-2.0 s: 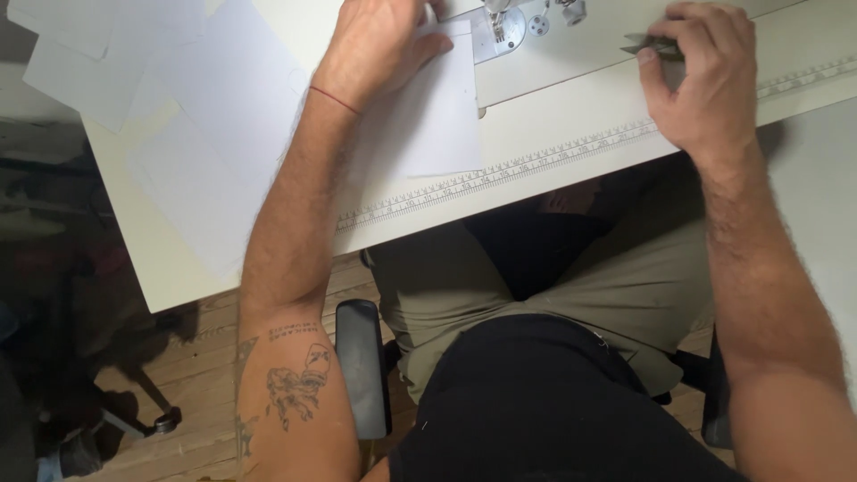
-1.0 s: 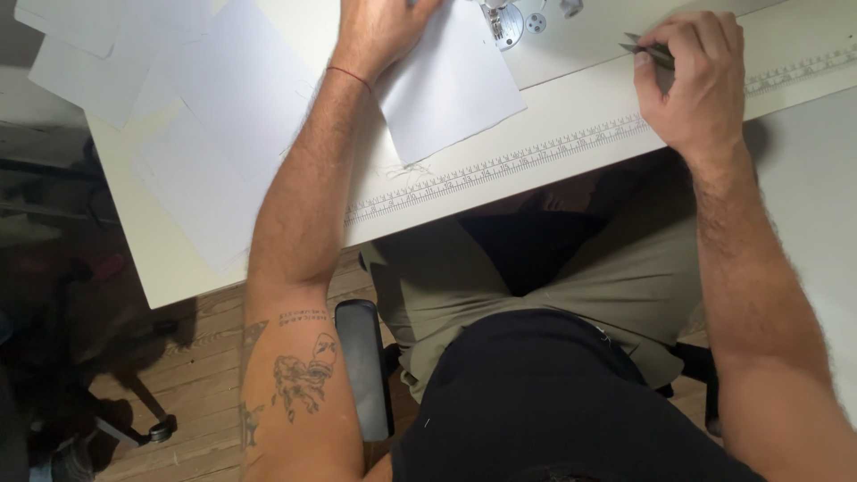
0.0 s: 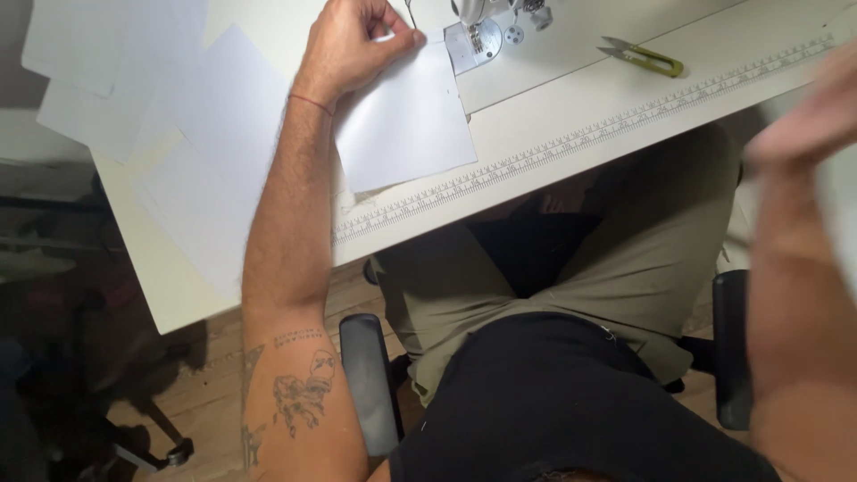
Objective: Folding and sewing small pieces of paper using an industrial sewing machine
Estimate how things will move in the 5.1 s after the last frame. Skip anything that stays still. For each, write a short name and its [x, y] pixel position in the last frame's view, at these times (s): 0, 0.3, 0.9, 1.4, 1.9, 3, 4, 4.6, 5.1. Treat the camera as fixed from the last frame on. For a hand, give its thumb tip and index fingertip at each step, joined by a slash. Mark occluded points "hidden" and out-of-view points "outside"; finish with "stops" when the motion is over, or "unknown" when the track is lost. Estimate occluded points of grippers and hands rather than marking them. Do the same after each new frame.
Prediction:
yellow thread snips: [644, 58] [644, 58] [644, 58] [644, 58] [634, 42] [428, 114] [424, 115] [423, 112] [577, 101]
white paper piece with stitched hem: [406, 118] [410, 115] [374, 130] [336, 174] [386, 181] [383, 191] [384, 189] [379, 191] hidden
left hand: [421, 40]/[403, 46] [423, 41]/[412, 41] [405, 55]/[392, 63] [351, 91]/[340, 105] [366, 108]/[365, 116] [383, 108]/[372, 125] stops
right hand: outside [599, 212]/[610, 226] [565, 209]/[572, 204] [556, 224]/[578, 219] [633, 61]/[649, 29] [416, 89]/[420, 127] [413, 85]/[421, 121] [416, 80]/[421, 116] [556, 93]/[557, 84]

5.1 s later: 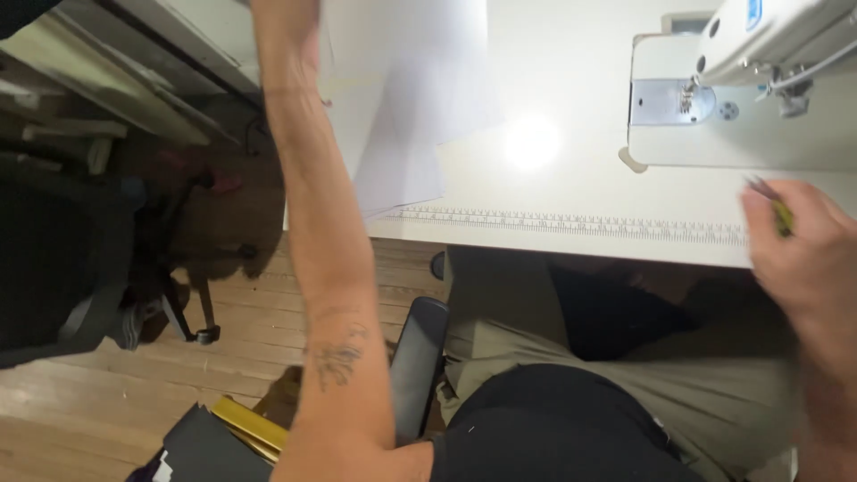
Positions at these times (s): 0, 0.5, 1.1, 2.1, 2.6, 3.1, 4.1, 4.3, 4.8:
yellow thread snips: [778, 210] [792, 218] [823, 214] stops
white paper piece: [445, 78] [445, 78] [563, 227] [839, 277] [707, 344] [679, 311] [663, 325] [688, 337] [657, 327]
right hand: [748, 192]/[755, 184] [774, 199]/[774, 181] [670, 265]/[687, 227] outside [768, 313]/[749, 286] [719, 273]/[715, 253] [677, 302]/[661, 282] [672, 302]/[660, 285] [671, 297]/[660, 279]

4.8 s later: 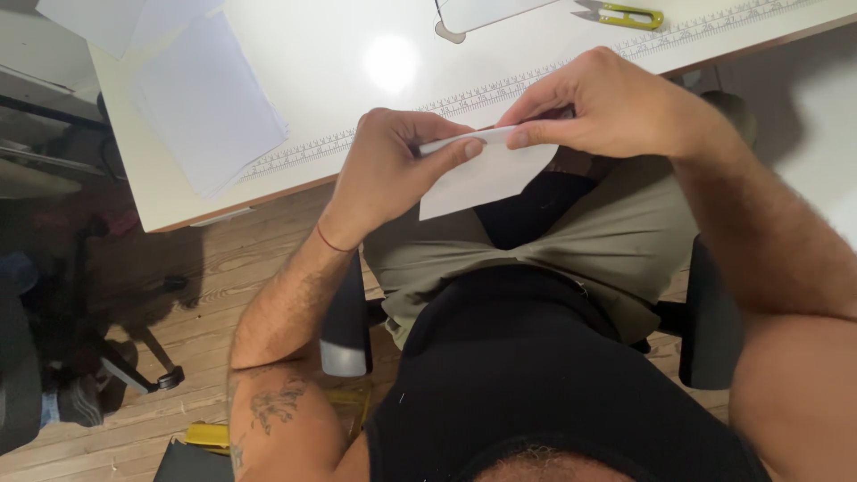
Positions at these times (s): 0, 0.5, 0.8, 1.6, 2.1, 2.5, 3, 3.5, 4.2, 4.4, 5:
white paper piece: [485, 170] [484, 163] [484, 154] [491, 139] [443, 114] [459, 118] [439, 107] [435, 96] [443, 92] [440, 82] [438, 82]
left hand: [480, 142]/[481, 142] [473, 126]/[472, 130] [470, 124]/[469, 127] [452, 98]/[459, 98] [464, 28]/[458, 25] [475, 36]/[476, 41] [493, 59]/[477, 41] [496, 67]/[481, 21] [495, 63]/[479, 6] [491, 54]/[475, 1] [500, 62]/outside
right hand: [507, 143]/[499, 132] [520, 123]/[509, 116] [526, 125]/[516, 118] [534, 109]/[525, 105] [493, 96]/[497, 116] [501, 108]/[515, 142] [508, 113]/[527, 140] [474, 164]/[493, 77] [568, 70]/[558, 51] [514, 98]/[503, 77] [511, 119]/[499, 93]

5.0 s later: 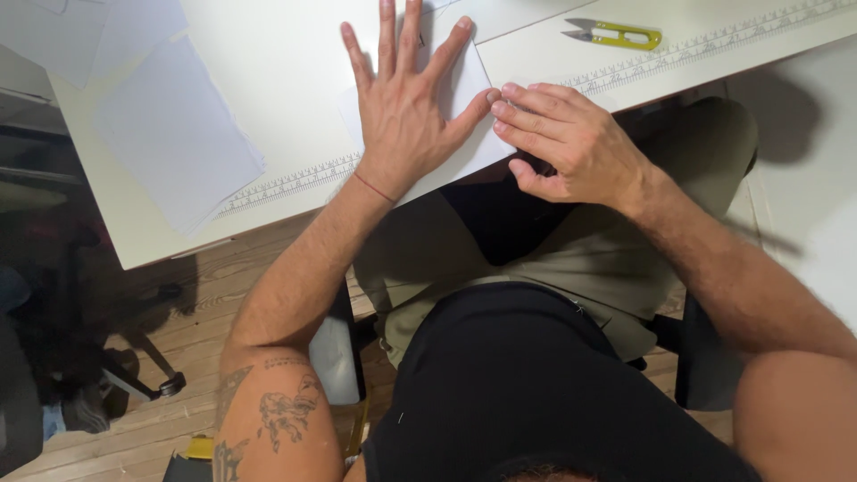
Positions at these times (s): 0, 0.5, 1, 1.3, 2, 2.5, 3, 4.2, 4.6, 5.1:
white paper piece: [428, 114] [424, 138] [416, 139] [417, 137] [418, 136] [423, 123] [421, 87] [421, 88] [417, 67] [414, 66]
left hand: [495, 91]/[469, 16] [490, 117]/[449, 58] [481, 122]/[450, 60] [479, 123]/[450, 59] [482, 124]/[435, 87] [473, 99]/[439, 98] [488, 79]/outside [485, 74]/[477, 16] [481, 59]/[475, 2] [482, 60]/[476, 6]
right hand: [508, 152]/[494, 125] [442, 44]/[431, 13] [420, 53]/[443, 7] [408, 65]/outside [356, 54]/outside [330, 52]/[313, 11] [480, 162]/[486, 91] [477, 170]/[485, 110] [470, 162]/[483, 93] [473, 163]/[484, 97]

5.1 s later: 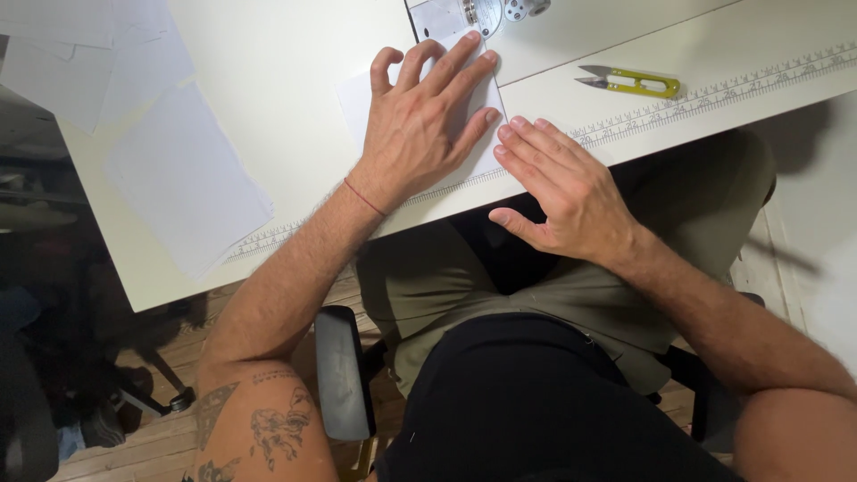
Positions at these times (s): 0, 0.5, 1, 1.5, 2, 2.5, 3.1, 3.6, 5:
white paper piece: [426, 116] [422, 109] [421, 108] [423, 109] [423, 111] [423, 110] [424, 106] [428, 96] [422, 101]
right hand: [486, 215]/[497, 147] [481, 207]/[493, 138] [481, 207]/[495, 139] [480, 214]/[494, 142] [482, 212]/[494, 143] [482, 211]/[494, 142] [476, 212]/[495, 137] [605, 128]/[650, 51] [489, 231]/[496, 143]

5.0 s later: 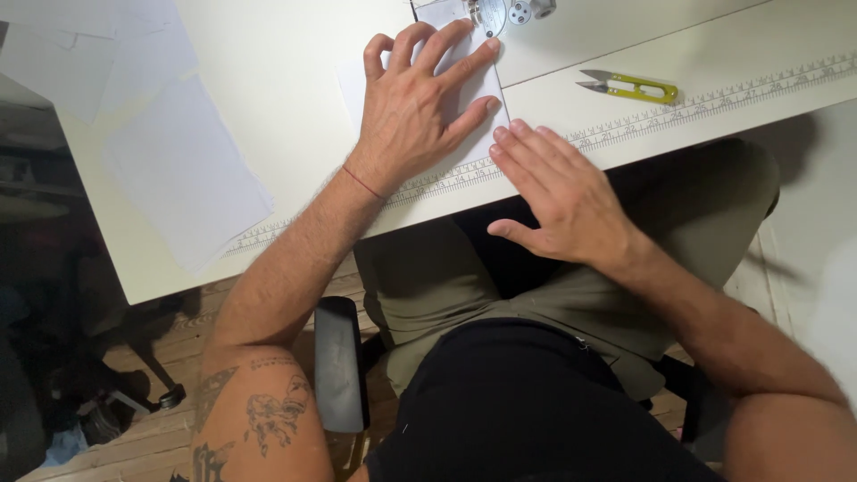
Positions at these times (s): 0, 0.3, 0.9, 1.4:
left hand: [494, 98]/[492, 40] [492, 96]/[463, 55] [496, 99]/[468, 23] [493, 99]/[477, 45]
right hand: [488, 229]/[497, 143] [477, 235]/[494, 146] [475, 237]/[493, 140] [476, 206]/[492, 101]

